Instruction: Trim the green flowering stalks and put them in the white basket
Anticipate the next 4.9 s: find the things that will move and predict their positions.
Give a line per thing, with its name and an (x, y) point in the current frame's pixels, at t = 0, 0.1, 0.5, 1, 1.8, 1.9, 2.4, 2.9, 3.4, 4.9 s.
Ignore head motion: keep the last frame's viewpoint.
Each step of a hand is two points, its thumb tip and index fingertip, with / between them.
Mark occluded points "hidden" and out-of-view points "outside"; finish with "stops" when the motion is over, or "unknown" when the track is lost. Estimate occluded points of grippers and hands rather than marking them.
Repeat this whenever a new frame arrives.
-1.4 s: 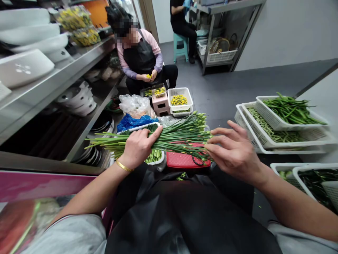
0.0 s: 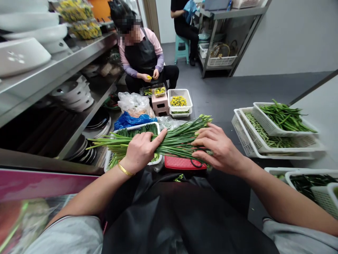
bunch of green flowering stalks: (160, 143) (160, 143) (160, 144) (163, 147) (161, 149) (161, 149) (161, 149) (161, 152) (158, 135) (159, 141)
left hand: (151, 141)/(166, 130) (150, 141)/(166, 130) (150, 143)/(166, 132) (152, 145)/(168, 135) (149, 147)/(166, 135) (149, 147)/(166, 135) (148, 147)/(165, 136) (147, 150)/(163, 138) (169, 152)/(165, 150) unknown
right hand: (194, 148)/(194, 149) (195, 147)/(194, 149) (192, 146)/(193, 148) (214, 146)/(213, 148) (194, 158)/(193, 156) (193, 157)/(193, 157) (213, 157)/(211, 153) (208, 146)/(207, 148) (185, 162)/(179, 131) (155, 127)/(158, 123)

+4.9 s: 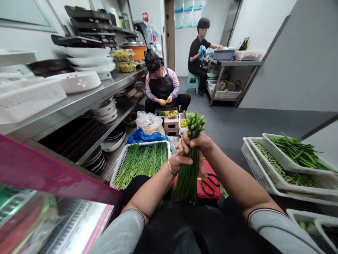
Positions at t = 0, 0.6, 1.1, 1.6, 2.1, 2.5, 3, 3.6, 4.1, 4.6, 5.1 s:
bunch of green flowering stalks: (190, 157) (189, 164) (190, 160) (200, 151) (154, 125) (162, 132) (190, 187) (185, 186) (192, 187) (191, 185) (194, 191)
black scissors: (207, 182) (207, 182) (207, 182) (207, 182) (208, 178) (207, 178) (247, 209) (214, 193) (222, 202) stops
right hand: (190, 145)/(187, 142) (186, 125)/(180, 120) (199, 152)/(192, 142) (194, 132)/(198, 137) (209, 178)/(212, 178) (209, 183)/(211, 183) (237, 215)/(243, 218) (211, 196)/(210, 194) (215, 201)/(221, 209) (219, 206)/(219, 207) (215, 203)/(214, 202)

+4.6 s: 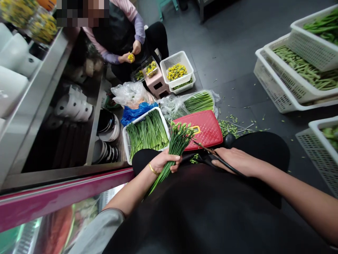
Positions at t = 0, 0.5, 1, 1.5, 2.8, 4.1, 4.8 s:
bunch of green flowering stalks: (172, 155) (177, 159) (171, 162) (177, 167) (173, 165) (145, 159) (149, 158)
black scissors: (212, 154) (211, 156) (216, 157) (206, 153) (215, 147) hidden (192, 152)
left hand: (180, 159)/(177, 159) (184, 164)/(181, 165) (180, 164)/(178, 164) (186, 173)/(182, 172) (179, 173)/(188, 169) (164, 144)/(156, 148) (169, 144)/(160, 147)
right hand: (210, 161)/(213, 159) (205, 160)/(207, 156) (214, 162)/(220, 166) (205, 159)/(209, 160) (207, 152)/(214, 159) (178, 138)/(181, 143) (176, 135)/(179, 137)

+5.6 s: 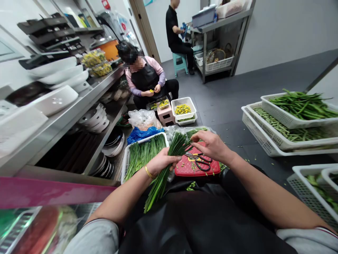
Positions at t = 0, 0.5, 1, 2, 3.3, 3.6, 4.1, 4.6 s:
bunch of green flowering stalks: (166, 166) (167, 165) (166, 163) (156, 137) (119, 150) (128, 167) (128, 166) (134, 158)
left hand: (184, 158)/(175, 162) (183, 157)/(175, 162) (183, 155)/(175, 159) (161, 105)/(158, 107) (123, 149)/(122, 147) (134, 159)/(131, 158) (132, 158)/(130, 158) (140, 142)/(138, 142)
right hand: (192, 143)/(192, 143) (196, 133)/(197, 138) (187, 144)/(186, 146) (170, 143)/(161, 141) (184, 160)/(187, 161) unknown

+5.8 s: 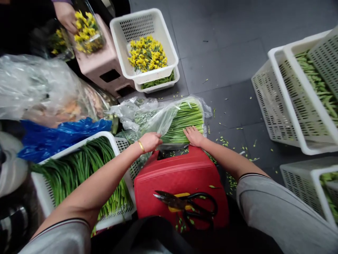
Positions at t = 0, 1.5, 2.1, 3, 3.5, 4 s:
bunch of green flowering stalks: hidden (179, 123) (180, 120) (200, 91) (162, 101) (97, 113)
clear plastic bag of stalks: (169, 122) (166, 121) (165, 123) (173, 125) (179, 123) (179, 123)
left hand: (157, 141)/(155, 144) (152, 149)/(153, 152) (148, 144)/(149, 143) (164, 133)/(163, 132) (181, 101)/(177, 103) (122, 121)/(121, 113)
right hand: (190, 142)/(184, 130) (183, 125)/(181, 125) (193, 119)/(190, 119) (235, 114)/(227, 108) (181, 129)/(180, 111) (208, 134)/(217, 134)

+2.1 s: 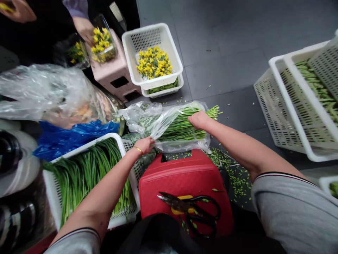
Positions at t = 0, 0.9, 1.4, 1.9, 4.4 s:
bunch of green flowering stalks: (185, 123) (205, 96) (169, 104) (116, 113) hidden
clear plastic bag of stalks: (170, 126) (178, 128) (184, 126) stops
left hand: (153, 145)/(154, 144) (169, 134)/(168, 134) (187, 104)/(183, 106) (137, 120)/(136, 114) unknown
right hand: (197, 122)/(194, 122) (238, 119)/(231, 113) (186, 132)/(185, 115) (212, 138)/(221, 138) outside

